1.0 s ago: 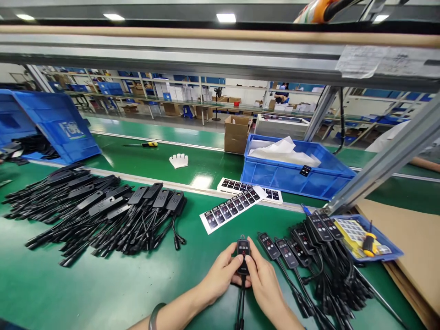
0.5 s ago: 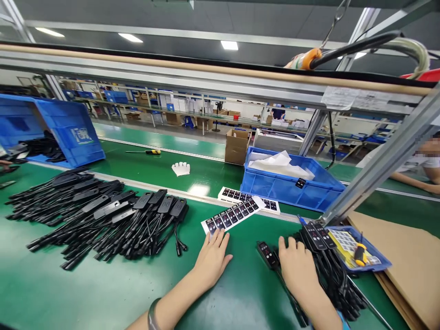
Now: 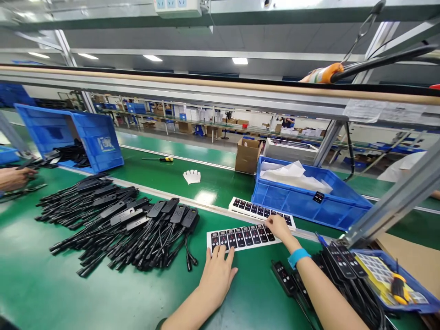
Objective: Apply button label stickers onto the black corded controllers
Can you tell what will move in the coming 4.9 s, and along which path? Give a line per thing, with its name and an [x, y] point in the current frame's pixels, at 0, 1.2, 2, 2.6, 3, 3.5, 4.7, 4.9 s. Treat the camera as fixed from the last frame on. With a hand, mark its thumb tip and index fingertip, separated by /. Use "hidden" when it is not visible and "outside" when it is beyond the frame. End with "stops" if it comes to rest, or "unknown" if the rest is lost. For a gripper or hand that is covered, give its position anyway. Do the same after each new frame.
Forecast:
black corded controller: [190, 218] [230, 246] [261, 290] [262, 289] [262, 291] [254, 281] [283, 278] [283, 278]
black button label sticker: [269, 233] [273, 275] [263, 284] [265, 286] [264, 286] [256, 278] hidden hidden
black button label sticker: [262, 234] [262, 234] [262, 234] [262, 234] [262, 234] [262, 234] [262, 234] [268, 249]
left hand: [229, 266]/[233, 248] [237, 257]/[239, 250] [270, 309]/[269, 283] [271, 305]/[270, 285] [272, 308]/[270, 287] [254, 272]/[260, 276] [233, 269]/[235, 250] [233, 270]/[234, 251]
right hand: [263, 218]/[265, 218] [281, 263]/[278, 265] [267, 272]/[266, 275] [266, 271]/[266, 276] [267, 271]/[270, 262] [249, 297]/[252, 259] [276, 247]/[271, 243] [267, 237]/[265, 240]

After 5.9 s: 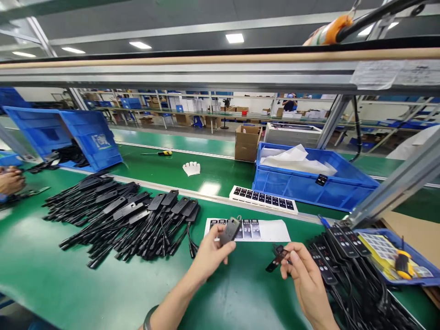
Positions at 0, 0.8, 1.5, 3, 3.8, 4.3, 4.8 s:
black corded controller: [230, 232] [267, 274] [267, 277] [288, 258] hidden hidden hidden
black corded controller: hidden [189, 208] [189, 208] [189, 208] [189, 208] [183, 209] [211, 232]
black button label sticker: [276, 261] [269, 270] [269, 272] hidden hidden hidden hidden
black button label sticker: [256, 229] [256, 229] [256, 229] [256, 229] [268, 229] [270, 251] [273, 256]
left hand: [235, 242]/[231, 232] [275, 296]/[269, 273] [275, 290]/[269, 276] [249, 264]/[252, 249] [220, 234]/[222, 221] [182, 213]/[176, 208] unknown
right hand: [292, 252]/[285, 252] [271, 259]/[270, 263] [270, 259]/[270, 265] [295, 268]/[289, 250] [280, 225]/[277, 227] [281, 250]/[278, 249] [284, 247]/[281, 250]

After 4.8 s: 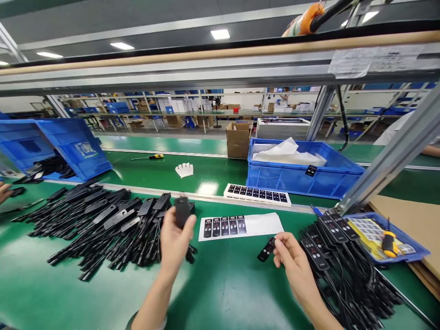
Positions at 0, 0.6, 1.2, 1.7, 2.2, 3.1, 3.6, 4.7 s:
black corded controller: [205, 232] [258, 270] [260, 272] [260, 272] [252, 265] [291, 245] [290, 244] hidden
black button label sticker: [267, 249] [259, 270] [260, 272] [261, 272] [252, 264] [277, 251] [290, 244] hidden
black button label sticker: [241, 225] [241, 225] [241, 225] [241, 225] [241, 225] [241, 225] [242, 227] [265, 245]
right hand: [277, 240]/[274, 243] [262, 254]/[262, 257] [262, 254]/[262, 258] [262, 254]/[264, 251] [249, 281]/[249, 245] [299, 255]/[291, 240] [244, 217]/[242, 219] [279, 239]/[276, 244]

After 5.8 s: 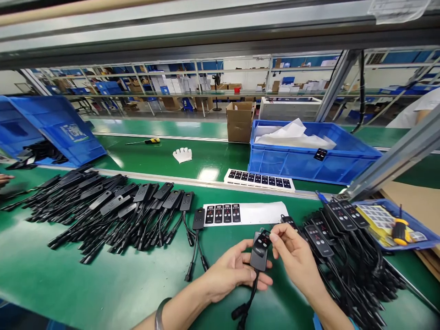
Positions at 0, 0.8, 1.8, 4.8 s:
black corded controller: [259, 253] [253, 254] [257, 253] [239, 242]
black button label sticker: [262, 243] [258, 246] [270, 251] [267, 262]
left hand: [265, 275]/[264, 248] [247, 235]/[267, 259] [266, 273]/[264, 242] [248, 252]/[253, 239]
right hand: [272, 234]/[271, 241] [271, 243]/[271, 245] [274, 234]/[276, 239] [288, 249]/[289, 251]

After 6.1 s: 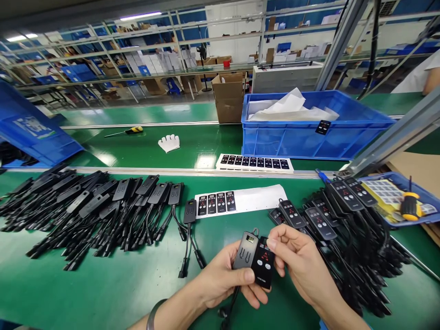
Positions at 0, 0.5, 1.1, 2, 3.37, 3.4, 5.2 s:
black corded controller: [245, 252] [246, 252] [248, 249] [256, 257] [258, 257] [257, 257] [248, 238]
black button label sticker: [263, 263] [262, 262] [269, 253] [257, 258] [258, 258] [257, 258] [248, 238]
left hand: [257, 274]/[264, 255] [254, 274]/[264, 258] [262, 277]/[261, 243] [266, 283]/[269, 246] [265, 280]/[269, 246] [264, 277]/[269, 245] [235, 238]/[253, 221]
right hand: [267, 239]/[269, 247] [265, 237]/[268, 246] [273, 234]/[275, 241] [259, 241]/[263, 248] [260, 237]/[267, 227] [260, 237]/[266, 227] [246, 248]/[244, 217]

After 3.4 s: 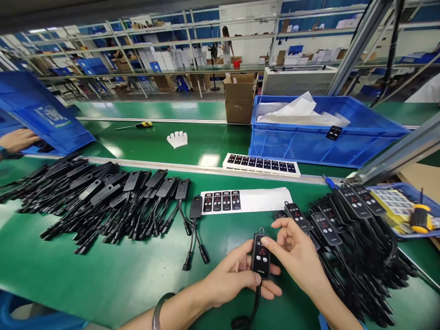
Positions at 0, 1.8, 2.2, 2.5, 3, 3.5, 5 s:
black corded controller: [261, 256] [252, 237] [338, 213] hidden hidden hidden hidden
black corded controller: [196, 207] [196, 207] [196, 207] [196, 207] [196, 207] [196, 207] [204, 201]
black button label sticker: [261, 257] [252, 237] hidden hidden hidden hidden hidden
left hand: [269, 276]/[273, 245] [241, 235]/[258, 221] [241, 247]/[251, 223] [225, 229]/[227, 209] [227, 225]/[228, 207] [227, 224]/[228, 207] [199, 214]/[198, 196]
right hand: [264, 236]/[271, 228] [249, 247]/[250, 216] [336, 224]/[318, 200] [259, 203]/[250, 195] [241, 195]/[238, 191] [237, 196]/[237, 195] unknown

